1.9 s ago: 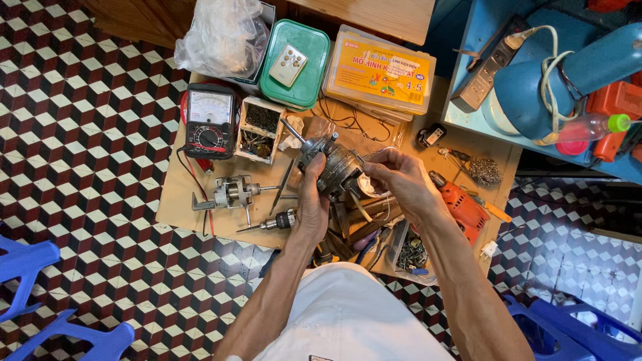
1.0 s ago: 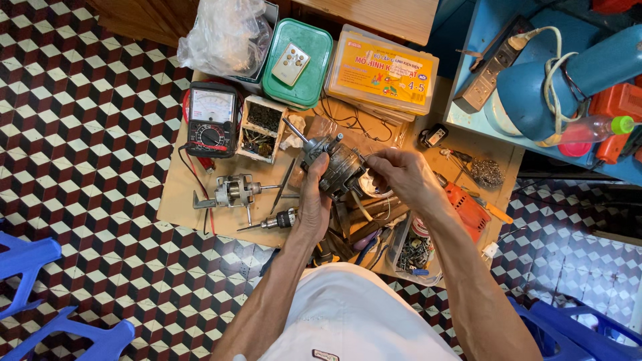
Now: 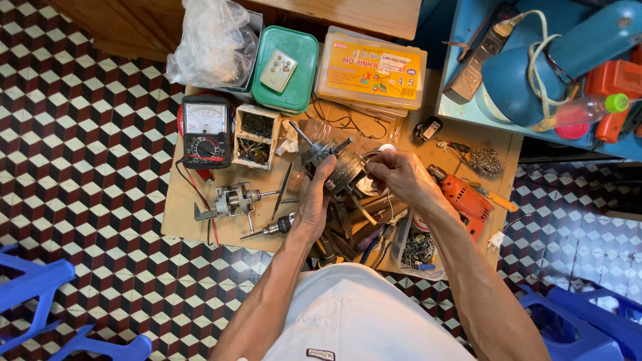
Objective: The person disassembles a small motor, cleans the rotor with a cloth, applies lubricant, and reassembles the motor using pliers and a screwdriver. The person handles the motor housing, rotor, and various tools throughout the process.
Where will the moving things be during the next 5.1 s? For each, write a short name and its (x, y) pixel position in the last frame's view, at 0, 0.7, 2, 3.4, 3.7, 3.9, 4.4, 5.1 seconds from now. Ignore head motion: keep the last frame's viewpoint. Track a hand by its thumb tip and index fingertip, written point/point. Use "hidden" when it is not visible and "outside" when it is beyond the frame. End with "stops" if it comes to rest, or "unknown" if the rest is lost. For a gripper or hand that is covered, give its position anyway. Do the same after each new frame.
metal motor housing with stator coils: (332, 165) (356, 169) (349, 148) (235, 168) (254, 170) (276, 174) (327, 185) (304, 211)
metal motor end cap: (348, 173) (377, 182) (373, 154) (248, 164) (266, 168) (292, 174) (383, 206) (434, 259)
rotor with long steel shaft: hidden hidden hidden hidden hidden hidden (343, 192) (309, 212)
pair of long screws: hidden hidden (361, 178) (282, 85) (293, 82) stops
left hand: (328, 164)/(331, 156) (356, 162)/(358, 163) (333, 140)/(350, 138) (212, 166)/(236, 157) (230, 164)/(257, 158) (260, 165)/(286, 160) (315, 175)/(324, 172) (284, 195)/(305, 195)
right hand: (370, 168)/(373, 178) (388, 174)/(384, 173) (370, 181)/(364, 174) (289, 76)/(281, 74) (308, 111)/(305, 91) (296, 210)/(308, 145) (362, 231)/(397, 183) (409, 258)/(442, 251)

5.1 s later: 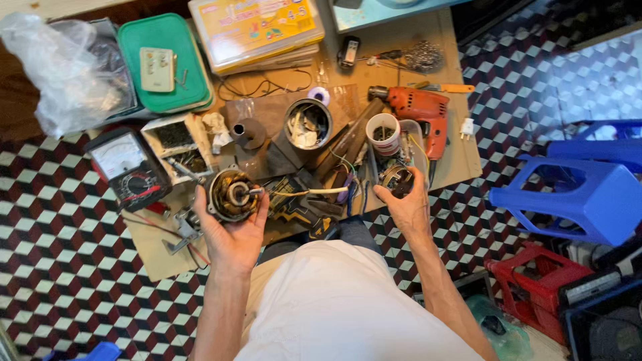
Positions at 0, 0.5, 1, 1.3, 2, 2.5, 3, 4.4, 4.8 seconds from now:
metal motor housing with stator coils: (232, 195) (299, 188) (297, 185) (296, 186) (286, 188) (265, 191) (254, 191) (240, 194) (240, 194)
rotor with long steel shaft: (239, 194) (304, 189) (307, 184) (305, 186) (315, 187) (334, 186) (370, 160) (394, 131) (362, 146)
left hand: (196, 189)/(229, 178) (270, 175)/(294, 173) (277, 172)/(294, 170) (277, 174)/(295, 173) (268, 176)/(291, 173) (243, 183)/(268, 176) (231, 184)/(259, 183) (369, 172)/(362, 164) (356, 197)/(364, 196)
right hand: (376, 191)/(409, 169) (388, 191)/(412, 157) (333, 194)/(333, 183) (323, 198)/(327, 191) (342, 192)/(339, 201) (365, 184)/(362, 201) (407, 165)/(392, 180) (411, 96)/(418, 122) (423, 63)/(420, 74)

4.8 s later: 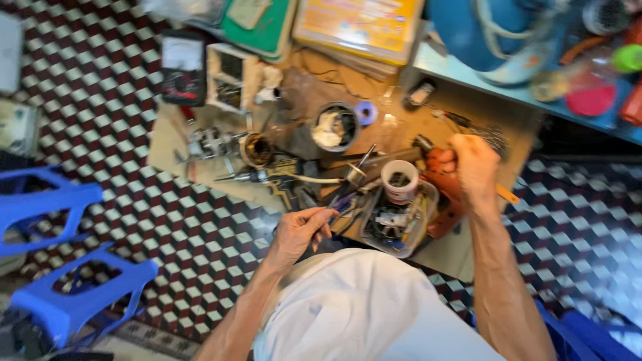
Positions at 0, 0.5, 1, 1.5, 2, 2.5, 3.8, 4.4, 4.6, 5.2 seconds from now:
rotor with long steel shaft: (355, 175) (174, 171) (152, 101) (205, 64) (410, 98) (463, 111) (374, 103) (366, 104) stops
small crumpled white cloth: (269, 83) (269, 83) (276, 90) (255, 121) (393, 138) (437, 135) (404, 139) (417, 123) stops
left hand: (322, 214)/(333, 219) (190, 218)/(208, 214) (151, 154)/(172, 149) (207, 131)/(225, 128) (385, 157)/(381, 154) (426, 157)/(418, 169) (384, 91)/(384, 91) (369, 93)/(378, 94) (367, 94)/(375, 93) (374, 96)/(377, 90)
right hand: (453, 136)/(447, 144) (258, 173)/(259, 167) (271, 105)/(274, 90) (263, 129)/(269, 123) (405, 155)/(397, 138) (441, 144)/(424, 139) (414, 144)/(395, 148) (432, 128)/(416, 126) (431, 128)/(417, 125) (430, 134)/(427, 123)

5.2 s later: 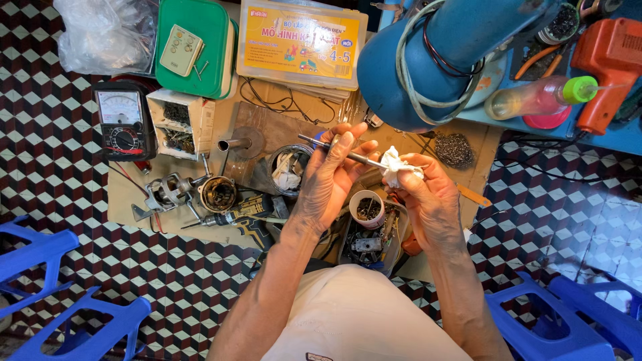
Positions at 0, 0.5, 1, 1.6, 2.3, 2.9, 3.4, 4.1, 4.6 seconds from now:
rotor with long steel shaft: (336, 149) (349, 150) (371, 143) (365, 148) (373, 177) (367, 188) (364, 181) (352, 164) (354, 142)
small crumpled white cloth: (396, 166) (388, 170) (378, 190) (375, 190) (377, 159) (386, 173) (381, 165) (383, 151) (373, 155)
left hand: (342, 140)/(347, 128) (362, 142)/(368, 137) (376, 148)/(389, 133) (360, 156)/(372, 144) (354, 169)/(373, 179) (347, 176)/(374, 191) (371, 192)/(358, 166) (350, 165)/(352, 155) (362, 143)/(350, 127)
right hand: (407, 174)/(403, 159) (389, 176)/(392, 168) (393, 178)/(374, 179) (391, 186)/(374, 172) (391, 157)/(374, 145) (398, 181)/(388, 155) (384, 169)/(387, 152) (389, 154)/(390, 142) (387, 167)/(371, 166)

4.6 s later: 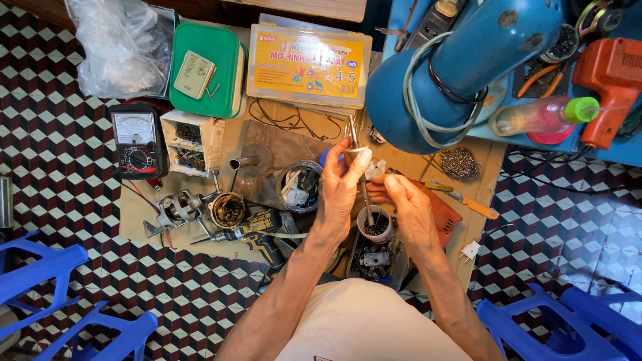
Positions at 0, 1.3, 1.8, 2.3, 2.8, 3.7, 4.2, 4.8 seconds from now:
rotor with long steel shaft: (357, 157) (350, 171) stops
left hand: (365, 158)/(353, 142) (331, 170)/(337, 166) (330, 173)/(335, 174) stops
right hand: (390, 181)/(375, 180) (390, 191)/(394, 181) (390, 189)/(395, 180) (388, 190)/(395, 181) (388, 189)/(395, 182) (387, 190)/(406, 181) (387, 189)/(406, 180) (387, 189)/(393, 178)

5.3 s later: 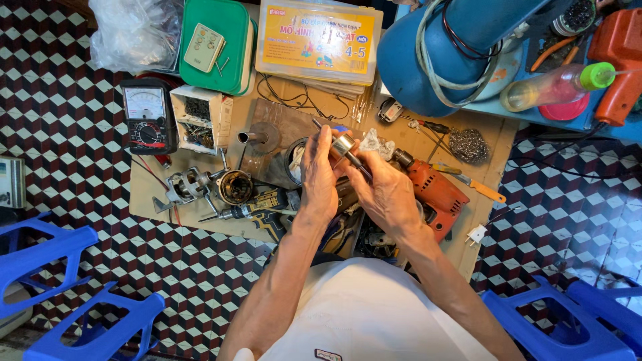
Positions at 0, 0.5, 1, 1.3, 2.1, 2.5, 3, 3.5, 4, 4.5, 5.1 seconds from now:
rotor with long steel shaft: (342, 144) (334, 137) (333, 133) (330, 135) (343, 135) (357, 153) (353, 152) (369, 145) (366, 156) (362, 167) (368, 163)
left hand: (322, 131)/(333, 134) (310, 117)/(331, 123) (310, 110)/(329, 118) (310, 107)/(326, 120) (349, 107)/(348, 112) (352, 120)/(372, 117) (364, 129)/(363, 123) (388, 114)/(379, 116) (375, 123)/(377, 126) (370, 137)/(383, 118) (395, 137)/(384, 124)
right hand: (350, 169)/(357, 158) (338, 156)/(344, 155) (338, 153)/(344, 142) (337, 155)/(339, 156) (349, 152)/(345, 175) (379, 167)/(354, 180) (359, 169)/(358, 193) (375, 168)/(379, 180) (372, 175)/(365, 197) (370, 184)/(365, 191) (371, 186)/(378, 200)

